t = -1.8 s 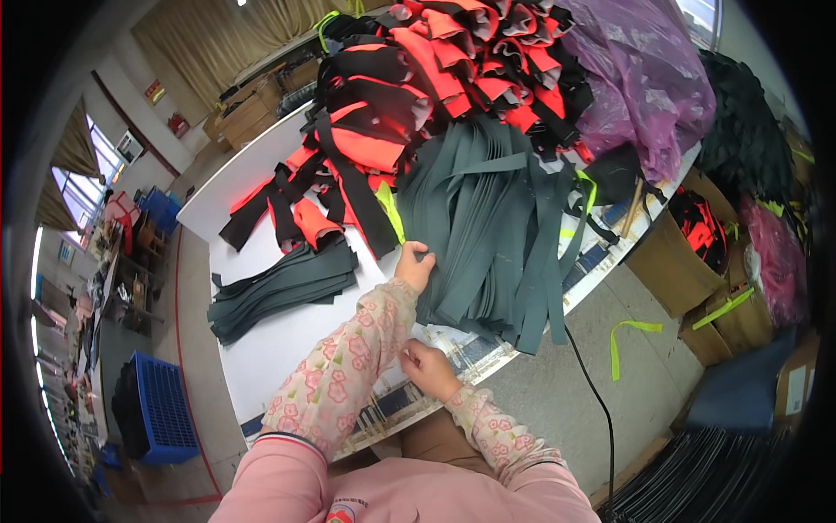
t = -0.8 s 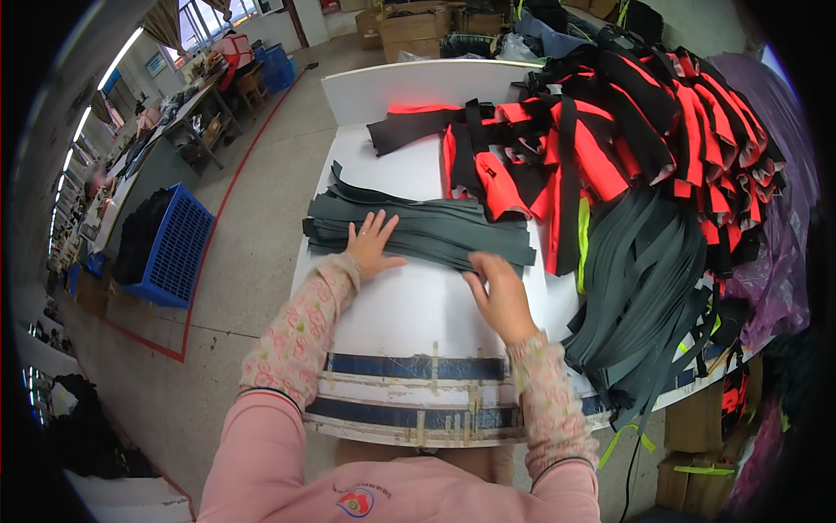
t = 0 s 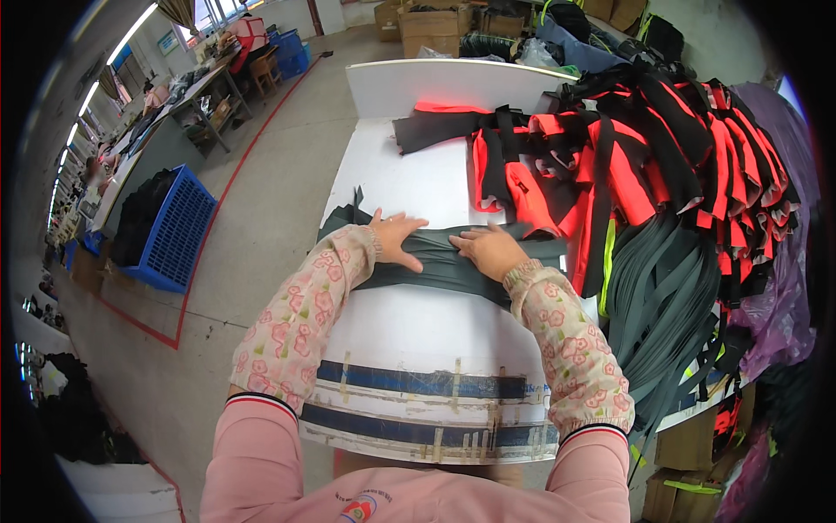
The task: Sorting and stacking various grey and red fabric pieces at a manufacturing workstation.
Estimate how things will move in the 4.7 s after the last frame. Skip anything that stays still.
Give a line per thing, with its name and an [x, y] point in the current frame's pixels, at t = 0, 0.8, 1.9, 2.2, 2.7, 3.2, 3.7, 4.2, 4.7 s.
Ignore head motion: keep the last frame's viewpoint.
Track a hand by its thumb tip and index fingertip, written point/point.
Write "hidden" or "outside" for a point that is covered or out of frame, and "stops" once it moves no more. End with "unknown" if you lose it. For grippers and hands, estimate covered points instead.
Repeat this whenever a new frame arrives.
bundle of grey fabric strips: [438, 239] [435, 239] [457, 241] [453, 244] [448, 241] [447, 243] [448, 230] [441, 185] [422, 356]
left hand: [419, 268]/[425, 219] [410, 251]/[422, 235] [449, 269]/[443, 240] [445, 272]/[442, 239] [439, 269]/[440, 236] [431, 257]/[440, 233] [429, 250]/[446, 219] [370, 220]/[398, 185] [379, 375]/[380, 343]
right hand: [459, 258]/[453, 242] [457, 255]/[454, 239] [476, 260]/[462, 231] [475, 256]/[465, 230] [475, 246]/[461, 230] [461, 268]/[456, 235] [477, 240]/[466, 219] [517, 220]/[498, 174] [468, 395]/[455, 343]

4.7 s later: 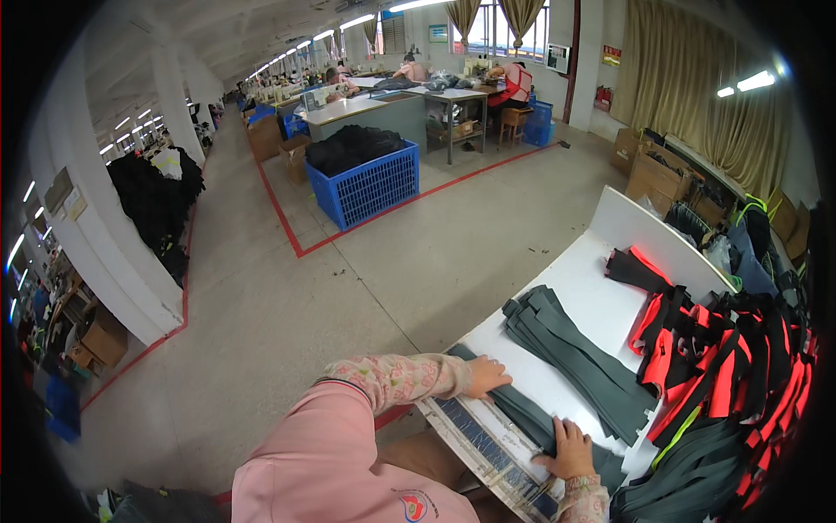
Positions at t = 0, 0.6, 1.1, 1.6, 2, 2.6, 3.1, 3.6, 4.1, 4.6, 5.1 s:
bundle of grey fabric strips: [529, 414] [530, 424] [531, 421] [526, 431] [530, 425] [531, 410] [540, 410] [541, 410] [543, 404] [529, 417] [526, 418]
left hand: [489, 405]/[510, 385] [482, 407]/[502, 389] [489, 415]/[509, 387] [475, 424]/[503, 408] [481, 401]/[498, 389] [472, 383]/[490, 366] [466, 376]/[483, 361] [462, 372]/[473, 349] [459, 362]/[469, 337] [451, 363]/[462, 347] [465, 366]/[477, 349]
right hand: [537, 461]/[561, 420] [552, 471]/[569, 433] [548, 466]/[567, 434] [548, 467]/[561, 447] [555, 468]/[569, 448] [566, 460]/[587, 437] [585, 463]/[599, 450] [579, 466]/[609, 455] [589, 465]/[609, 454] [577, 479]/[591, 466] [577, 463]/[601, 449]

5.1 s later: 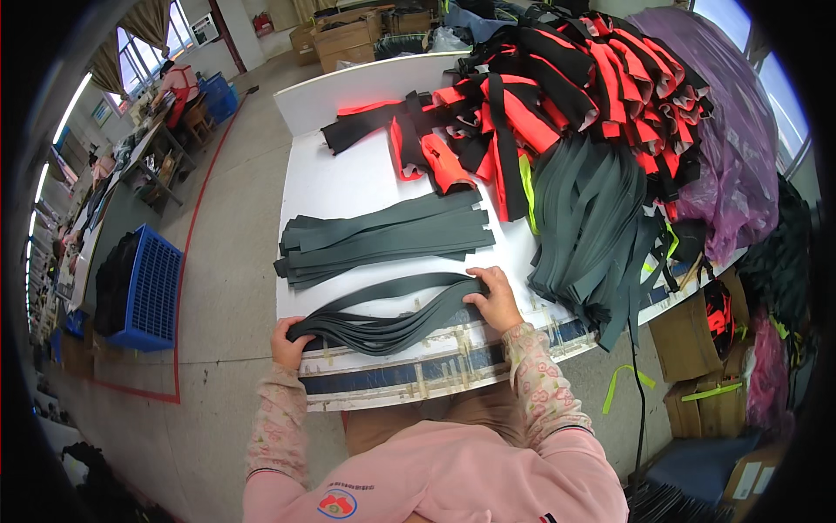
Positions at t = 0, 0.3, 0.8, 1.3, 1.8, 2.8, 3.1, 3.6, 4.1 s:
bundle of grey fabric strips: [388, 320] [391, 316] [388, 311] [394, 315] [321, 285] [299, 373] [300, 390] [305, 394] [316, 396]
left hand: [310, 340]/[301, 320] [307, 349]/[295, 326] [307, 343]/[298, 325] [327, 341]/[314, 325] [285, 321]/[269, 272] [269, 351]/[315, 269] [272, 359]/[317, 273] [313, 382]/[360, 303] [326, 383]/[365, 306]
right hand: [469, 301]/[471, 273] [478, 310]/[480, 280] [482, 303]/[482, 282] [401, 345]/[394, 289] [324, 290]/[329, 286] [293, 270]/[228, 247] [301, 301]/[233, 275] [330, 311]/[310, 300] [332, 322]/[263, 289]

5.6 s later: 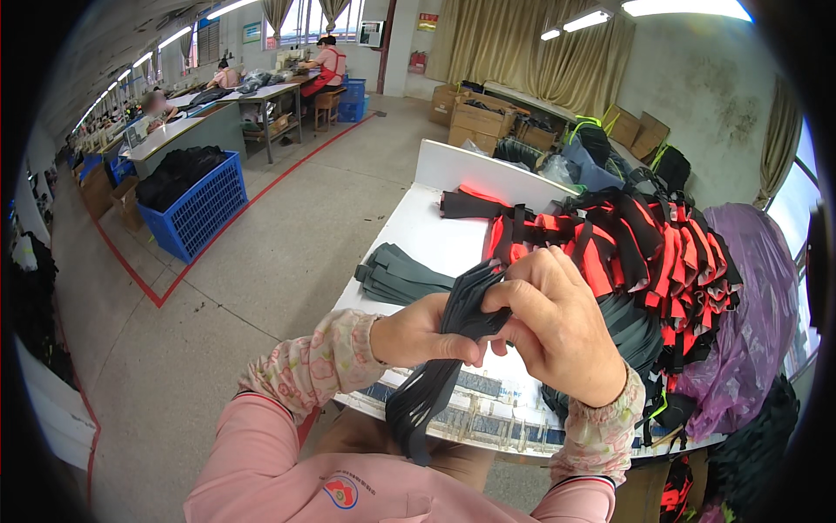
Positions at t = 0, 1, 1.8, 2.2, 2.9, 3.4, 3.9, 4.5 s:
bundle of grey fabric strips: [445, 356] [443, 359] [439, 359] [442, 359] [448, 383] stops
left hand: [474, 356]/[503, 336] [457, 311]/[503, 322] [453, 307]/[504, 308] [460, 316]/[506, 309] [479, 393]/[510, 359] [474, 391]/[509, 356] [473, 397]/[514, 357] [473, 396]/[505, 363]
right hand: [500, 329]/[503, 299] [493, 335]/[488, 282] [497, 334]/[499, 289] [506, 334]/[501, 284] [494, 391]/[462, 294] [505, 403]/[487, 278] [489, 412]/[457, 297] [495, 410]/[475, 279]

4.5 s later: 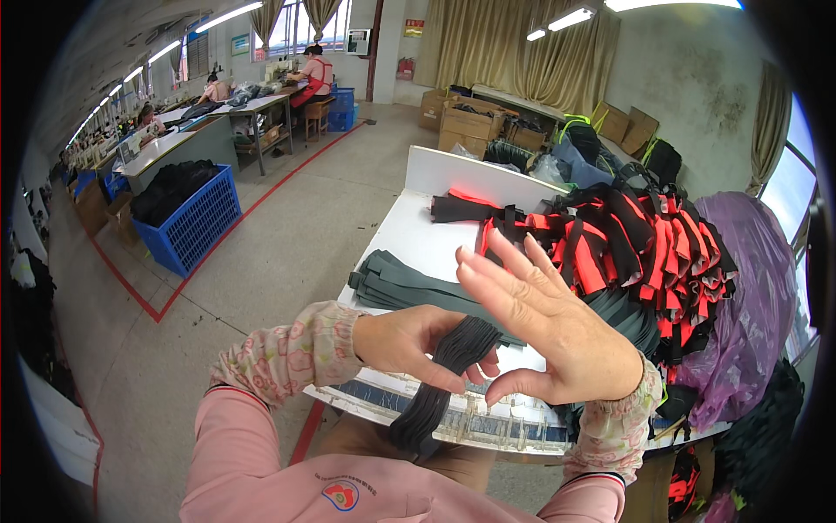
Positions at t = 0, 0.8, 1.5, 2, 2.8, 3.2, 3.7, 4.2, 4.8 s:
bundle of grey fabric strips: [440, 382] [425, 346] [405, 364] [410, 379] [407, 364] stops
left hand: [463, 395]/[495, 362] [444, 337]/[441, 301] [327, 355]/[335, 332] [325, 365]/[331, 348] [333, 340]/[329, 328] [328, 340]/[319, 330] [330, 340]/[320, 328] [330, 312]/[332, 330] [327, 312]/[330, 330]
right hand: [484, 407]/[456, 279] [422, 397]/[400, 344] [482, 397]/[486, 380] [499, 412]/[507, 395] [492, 386]/[498, 384] [489, 386]/[496, 383] [491, 385]/[498, 384] [507, 379]/[510, 379] [501, 376]/[500, 378]

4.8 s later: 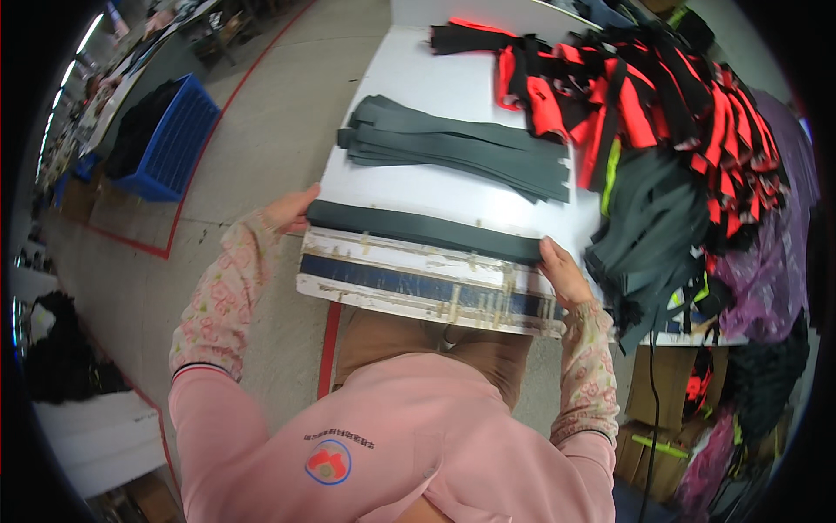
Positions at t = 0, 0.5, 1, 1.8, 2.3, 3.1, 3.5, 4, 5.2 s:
small white tailor's chalk: hidden hidden [563, 294] [563, 294] [566, 297] [406, 232] [404, 244] [510, 260] [432, 228]
single grey fabric strip: hidden [437, 230] [437, 230] [437, 230] [437, 230] [437, 230] [437, 230] [437, 230] [425, 156]
left hand: [321, 185]/[331, 205] [311, 189]/[305, 189] [370, 234]/[376, 225] [359, 231]/[365, 222] [365, 232]/[374, 224] [375, 233]/[375, 229] [376, 233]/[376, 229] [368, 235]/[368, 230] [363, 225]/[368, 220]
right hand: [542, 242]/[539, 240] [568, 244]/[561, 242] [484, 283]/[494, 248] [491, 274]/[502, 252] [566, 299]/[573, 299] [387, 234]/[393, 224] [388, 236]/[393, 229] [506, 252]/[508, 245] [426, 222]/[430, 199]

